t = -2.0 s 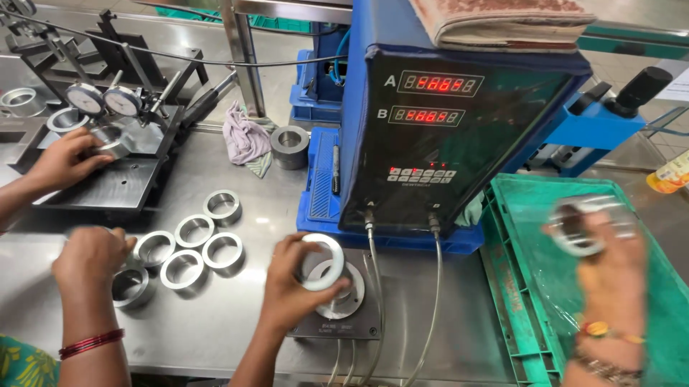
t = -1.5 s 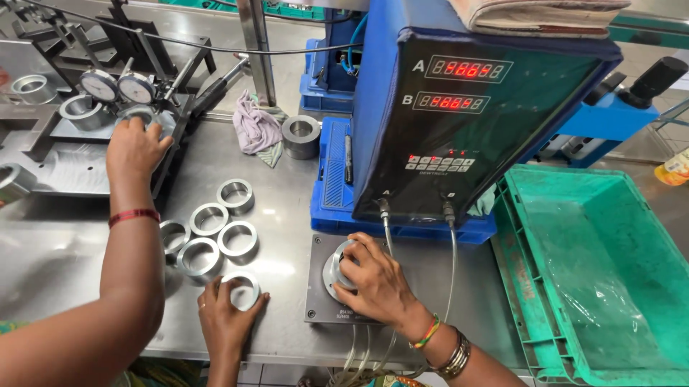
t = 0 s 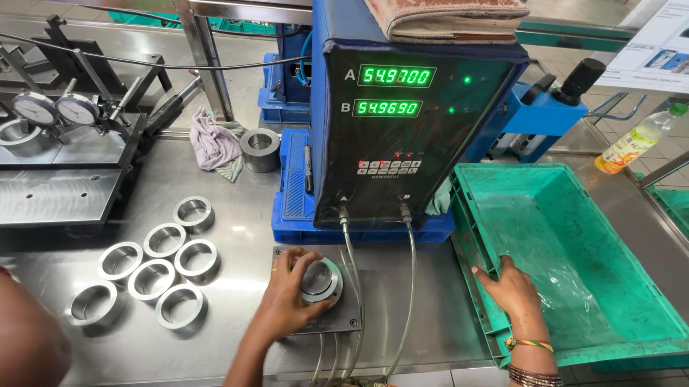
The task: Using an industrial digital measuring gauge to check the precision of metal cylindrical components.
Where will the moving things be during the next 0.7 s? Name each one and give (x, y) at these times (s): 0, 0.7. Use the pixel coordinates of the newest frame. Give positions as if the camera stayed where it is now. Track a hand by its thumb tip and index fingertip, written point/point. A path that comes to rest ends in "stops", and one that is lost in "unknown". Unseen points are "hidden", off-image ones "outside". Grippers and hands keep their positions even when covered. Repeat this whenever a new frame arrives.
steel ring: (320, 282) (278, 242)
left hand: (331, 307)/(316, 253) (305, 265)/(273, 233)
right hand: (474, 270)/(500, 261) (497, 271)/(522, 265)

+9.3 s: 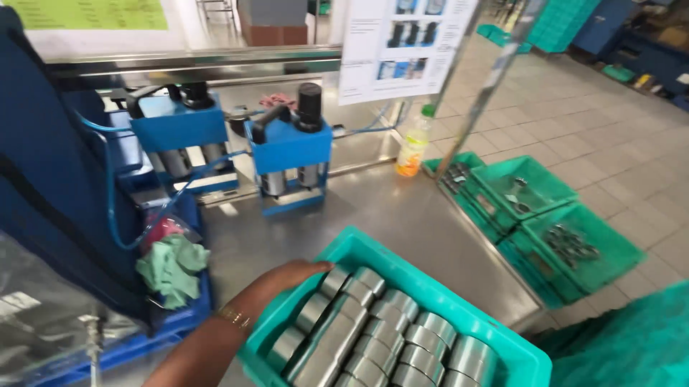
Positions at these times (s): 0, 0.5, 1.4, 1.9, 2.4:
teal crate of steel rings: (393, 328) (336, 298) (391, 309) hidden hidden
left hand: (327, 261)/(322, 268) (296, 217)/(282, 210) outside outside outside

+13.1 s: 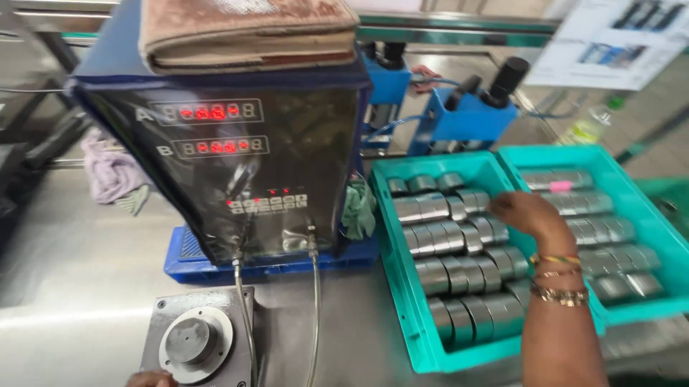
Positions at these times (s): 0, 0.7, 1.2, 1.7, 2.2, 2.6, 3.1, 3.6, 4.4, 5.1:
steel ring: hidden hidden hidden outside outside (134, 383) (146, 380) (140, 384) (43, 370) outside
steel ring: hidden hidden hidden hidden hidden hidden (535, 305) (512, 317) (106, 380) (171, 364)
right hand: (484, 215)/(490, 212) (535, 279)/(570, 284) (538, 287)/(578, 296) (311, 333)/(321, 305) (163, 380)/(175, 358) (374, 276)/(381, 270) (513, 290)/(558, 299) (547, 299)/(544, 294) (147, 377)/(170, 356) (490, 281)/(521, 275)

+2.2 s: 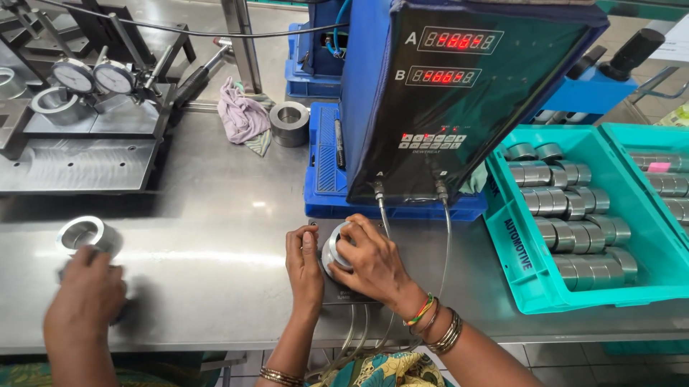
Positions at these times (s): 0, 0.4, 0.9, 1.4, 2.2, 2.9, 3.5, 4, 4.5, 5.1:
steel ring: (340, 250) (345, 252) (346, 254) (349, 254) (247, 243) (150, 268) stops
steel ring: hidden hidden (606, 264) (628, 251) (326, 247) (350, 250) (349, 252) (342, 249) (246, 243) (183, 264)
steel ring: hidden hidden hidden hidden hidden hidden (606, 252) (507, 213) (329, 242) (345, 251)
left hand: (305, 235)/(316, 232) (365, 272)/(329, 231) (352, 282)/(332, 230) (355, 285)/(345, 232) (277, 248)/(251, 244) (366, 269)/(336, 228) (360, 282)/(337, 227) (356, 279)/(342, 234) (278, 255)/(249, 232) (269, 250)/(247, 230)
right hand: (331, 266)/(343, 250) (494, 210)/(499, 207) (581, 251)/(621, 264) (655, 243)/(647, 241) (320, 262)/(338, 248) (577, 235)/(606, 232) (583, 247)/(605, 260) (536, 203)/(524, 192) (318, 258)/(337, 244) (551, 219)/(571, 222)

